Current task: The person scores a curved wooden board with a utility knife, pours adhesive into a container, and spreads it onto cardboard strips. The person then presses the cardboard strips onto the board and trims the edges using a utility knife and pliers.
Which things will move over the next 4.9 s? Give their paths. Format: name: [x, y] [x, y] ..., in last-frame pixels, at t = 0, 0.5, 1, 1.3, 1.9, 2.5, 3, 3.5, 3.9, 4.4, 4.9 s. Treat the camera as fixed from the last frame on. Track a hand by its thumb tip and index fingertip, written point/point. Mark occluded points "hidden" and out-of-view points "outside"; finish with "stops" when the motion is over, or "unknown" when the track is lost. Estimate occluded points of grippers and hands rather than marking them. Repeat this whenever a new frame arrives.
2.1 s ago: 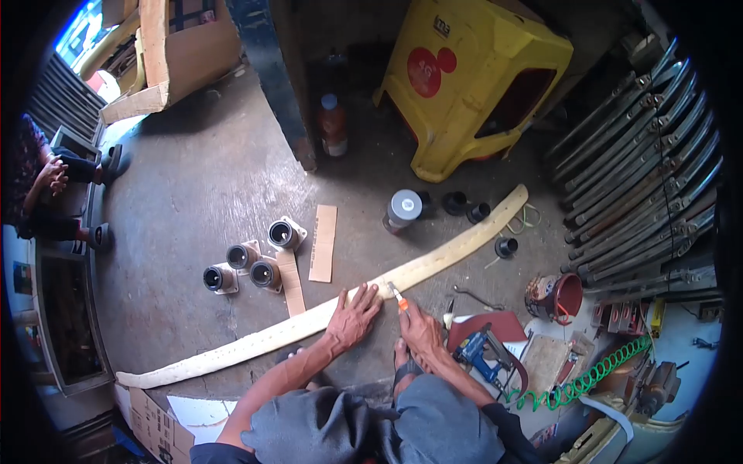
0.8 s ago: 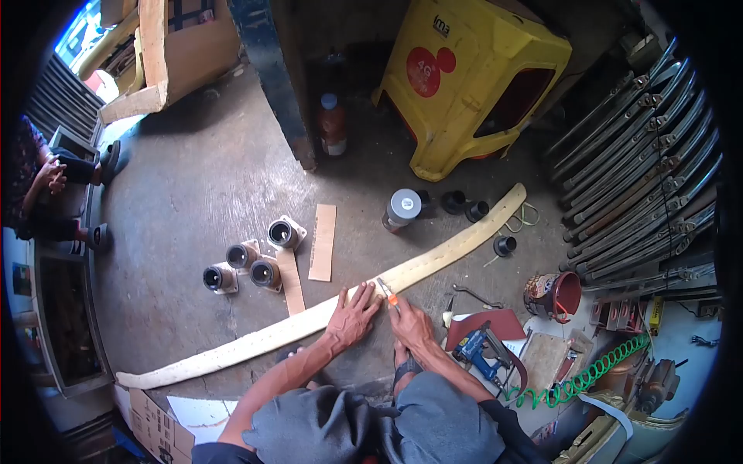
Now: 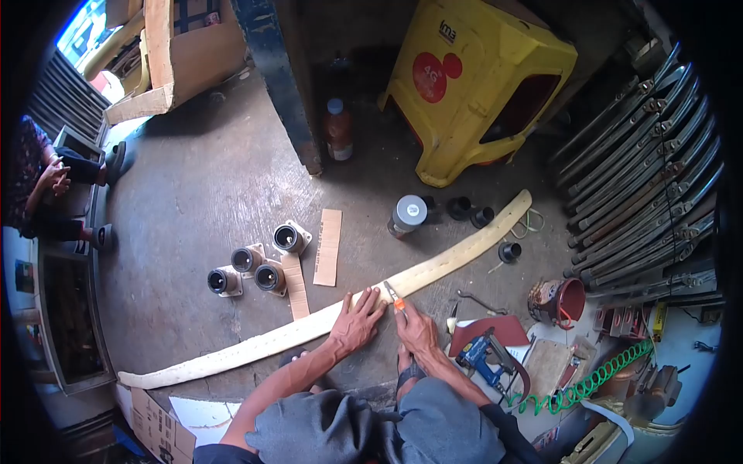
orange-handled pliers: [398, 303] [403, 301] [416, 305] [450, 312] [438, 316] stops
tin can of adhesive: hidden hidden hidden hidden hidden hidden hidden [482, 410] [482, 410] [491, 424] [439, 327]
round metal can lid: hidden hidden hidden hidden hidden hidden hidden hidden hidden [490, 439] [448, 327]
red sandpaper strip with white printed backing: [521, 376] [521, 376] [521, 376] [521, 376] [521, 376] [521, 376] [521, 376] [521, 376] [521, 376] [513, 371] [501, 345]
left hand: [373, 331]/[384, 302] [374, 333]/[383, 305] [373, 321]/[383, 300] [370, 318]/[381, 299] [352, 308]/[361, 300] [375, 312]/[378, 285] [319, 305]/[316, 287] [311, 306]/[308, 291] [305, 304]/[303, 289] [377, 318]/[383, 311] [425, 362]/[435, 291]
right hand: [399, 312]/[404, 300] [402, 311]/[408, 299] [417, 314]/[421, 301] [440, 330]/[456, 313] [443, 300]/[441, 281] [432, 287]/[432, 286] [517, 329]/[517, 324] [538, 336]/[541, 330] [539, 412]/[542, 410] [506, 407]/[501, 409] [479, 289]/[487, 273]

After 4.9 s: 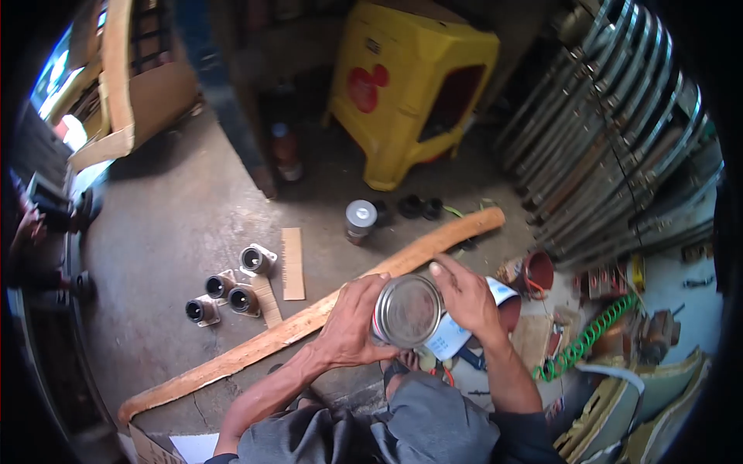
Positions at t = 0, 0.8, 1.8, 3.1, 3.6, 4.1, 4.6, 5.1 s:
tin can of adhesive: [402, 312] [339, 279] [328, 264] [326, 266] [331, 271] [327, 278] [323, 274] [300, 261]
round metal can lid: [410, 311] [451, 268] [426, 291] hidden hidden hidden hidden hidden
wide cardboard strip: [293, 263] [293, 263] [293, 263] [373, 254] [370, 243] [358, 250] [365, 249] [395, 291]
left hand: [397, 348]/[388, 277] [351, 309]/[313, 258] [306, 300]/[286, 281] [331, 294]/[293, 246] [331, 297]/[314, 247] [328, 303]/[312, 253] [326, 303]/[305, 253] [323, 289]/[300, 257]
right hand: [431, 269]/[439, 256] [484, 263]/[455, 249] [454, 280]/[428, 275] [367, 270]/[368, 260] [348, 252]/[337, 236] [342, 251]/[332, 245] [343, 258]/[342, 250] [343, 280]/[348, 282]

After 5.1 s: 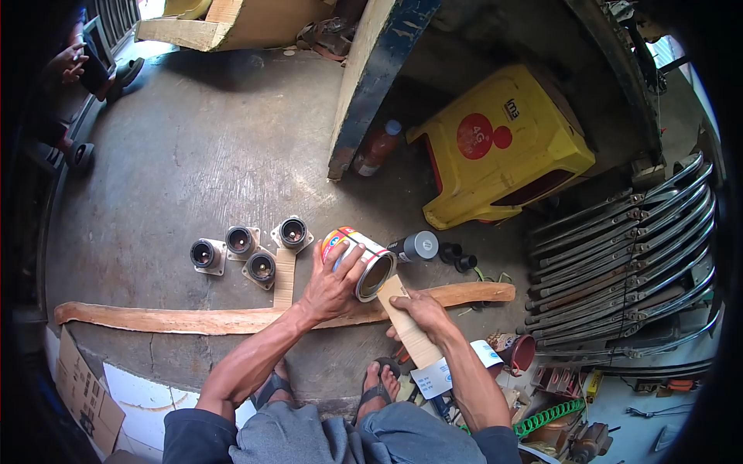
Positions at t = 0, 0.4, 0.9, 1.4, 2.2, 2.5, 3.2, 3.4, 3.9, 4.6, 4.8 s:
wide cardboard strip: [409, 321] [392, 337] [401, 323] [522, 289] [405, 316] [422, 314] [375, 289] [368, 291] [355, 320] [354, 344] [364, 348]
narrow creased cardboard strip: [283, 278] [283, 278] [283, 278] [286, 265] [302, 260] [331, 303] [349, 322] [354, 320] [337, 292] [326, 286] [307, 285]
left hand: [361, 297]/[366, 261] [363, 284]/[358, 270] [373, 290]/[347, 257] [308, 292]/[291, 268] [302, 257]/[295, 250] [323, 282]/[323, 263] [351, 296]/[355, 271] [342, 288]/[349, 265] [309, 261]/[331, 240] [302, 245]/[330, 227] [283, 252]/[314, 234]
right hand: [392, 299]/[389, 300] [381, 307]/[373, 313] [397, 297]/[385, 293] [535, 271]/[521, 256] [399, 303]/[389, 292] [418, 300]/[409, 289] [383, 311]/[376, 284] [379, 314]/[369, 286] [365, 331]/[349, 302] [356, 358]/[349, 345] [376, 363]/[373, 358]

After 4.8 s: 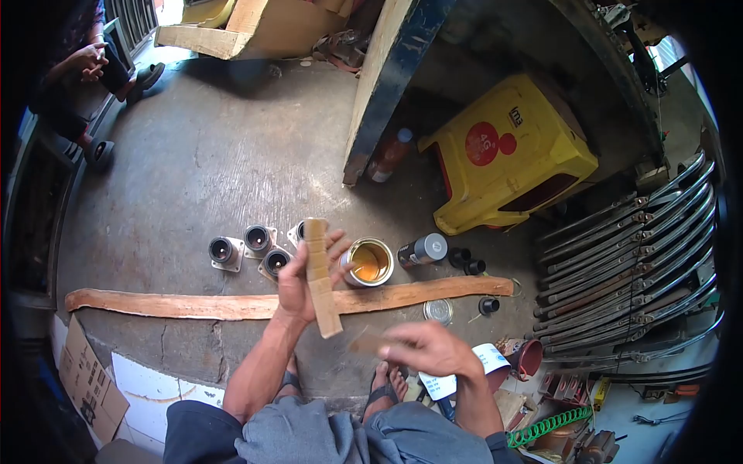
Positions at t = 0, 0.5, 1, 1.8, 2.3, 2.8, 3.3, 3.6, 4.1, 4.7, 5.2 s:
tin can of adhesive: [367, 262] [367, 262] [364, 260] [365, 248] [369, 248] [373, 249] [374, 248] [367, 249] [374, 248] stops
wide cardboard strip: [374, 343] [391, 247] [395, 246] [369, 245] [391, 257] [396, 259] [375, 268] [391, 250] [381, 328] [354, 301] [383, 229]
narrow creased cardboard strip: [322, 278] [320, 283] [325, 270] [329, 267] [327, 271] [333, 274] [337, 277] [332, 275] [338, 266] [314, 256] [347, 280]
left hand: [301, 245]/[330, 231] [311, 249]/[329, 243] [324, 239]/[345, 239] [328, 237]/[354, 242] [328, 238]/[337, 237] [369, 273]/[345, 230] [369, 274]/[349, 234] [358, 265]/[339, 237] [321, 226]/[358, 226] [291, 220]/[322, 219] [329, 228]/[365, 233]
right hand: [385, 351]/[382, 348] [396, 254]/[394, 243] [398, 254]/[400, 246] [374, 250]/[370, 241] [401, 258]/[397, 255] [407, 260]/[401, 260] [380, 272]/[380, 269] [388, 233]/[389, 233] [359, 308]/[363, 314] [367, 316]/[344, 296] [392, 247]/[383, 222]

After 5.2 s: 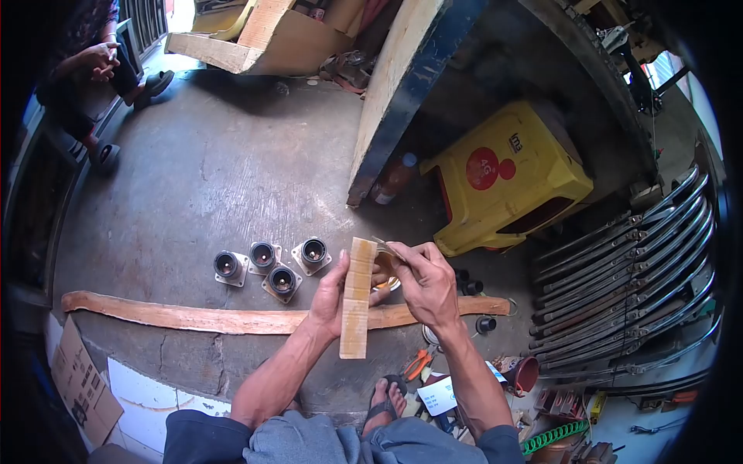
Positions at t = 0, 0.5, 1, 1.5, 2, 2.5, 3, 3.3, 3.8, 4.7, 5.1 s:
wide cardboard strip: [391, 251] [376, 288] [386, 278] [389, 298] [389, 293] [398, 322] [415, 309] [422, 274] [396, 256] [409, 268] [410, 248]
narrow creased cardboard strip: [358, 298] [352, 311] [353, 321] [349, 318] [353, 322] [352, 325] [334, 313] [320, 311] [323, 319] [315, 310] [326, 305]
left hand: [339, 249]/[373, 254] [345, 258]/[373, 268] [352, 267]/[381, 280] [345, 264]/[377, 274] [354, 269]/[380, 279] [352, 272]/[376, 276] [329, 266]/[351, 279] [307, 268]/[333, 280] [309, 288]/[331, 292] [305, 290]/[318, 287] [316, 285]/[330, 284]
right hand: [399, 268]/[391, 244] [392, 295]/[377, 276] [402, 294]/[390, 270] [404, 308]/[387, 289] [403, 307]/[388, 284] [381, 337]/[362, 318] [406, 312]/[392, 292] [401, 270]/[399, 259] [410, 266]/[402, 259] [398, 262]/[398, 258] [423, 253]/[420, 248]

